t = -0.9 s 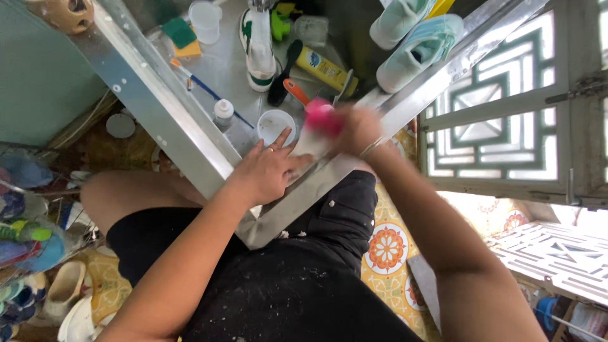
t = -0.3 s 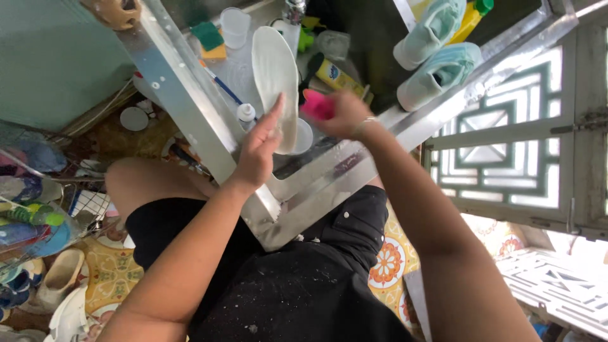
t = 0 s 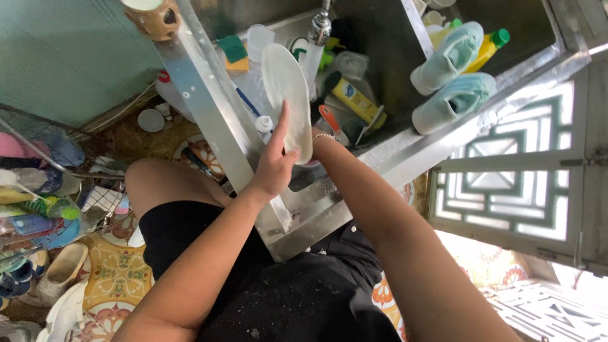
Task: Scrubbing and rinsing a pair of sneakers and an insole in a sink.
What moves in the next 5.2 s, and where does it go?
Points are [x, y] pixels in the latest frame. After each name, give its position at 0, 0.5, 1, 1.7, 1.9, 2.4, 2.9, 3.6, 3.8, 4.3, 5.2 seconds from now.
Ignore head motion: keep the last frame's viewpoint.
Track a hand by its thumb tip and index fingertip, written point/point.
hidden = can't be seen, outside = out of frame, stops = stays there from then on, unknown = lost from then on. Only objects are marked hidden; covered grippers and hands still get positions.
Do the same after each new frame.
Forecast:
white shoe insole: [288, 101] [309, 91] [321, 76] [335, 136] [337, 163] [343, 181] [343, 182] [348, 172] [343, 176] [350, 179] [353, 176]
pink scrub brush: [346, 129] [359, 132] [379, 172] [383, 148] [390, 149] [376, 169] [364, 168] [357, 180] [359, 165] [384, 156] [387, 156]
left hand: [295, 151]/[287, 102] [308, 127]/[298, 83] [317, 100]/[305, 58] [326, 134]/[298, 107] [315, 157]/[310, 138] [320, 206]/[331, 186] [333, 202]/[339, 189] [333, 198]/[331, 193] [332, 198]/[340, 185] [332, 199]/[336, 191] [331, 196]/[332, 190]
right hand: [304, 156]/[310, 145] [353, 137]/[362, 128] [370, 168]/[370, 164] [367, 168]/[374, 140] [379, 170]/[388, 145] [369, 182]/[381, 162] [357, 179]/[365, 163] [350, 192]/[357, 174] [353, 175]/[364, 165] [374, 164]/[386, 157] [379, 166]/[395, 158]

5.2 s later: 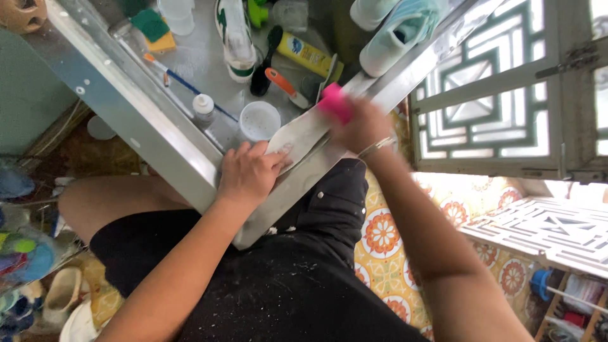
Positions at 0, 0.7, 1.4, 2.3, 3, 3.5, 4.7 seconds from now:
pink scrub brush: [335, 104] [305, 133] [343, 101] [318, 110] [318, 131] [306, 135] [321, 106]
right hand: [328, 116]/[344, 104] [296, 147]/[309, 134] [333, 110]/[350, 105] [309, 122]/[323, 108] [313, 144]/[316, 136] [298, 146]/[307, 135] [311, 120]/[325, 113]

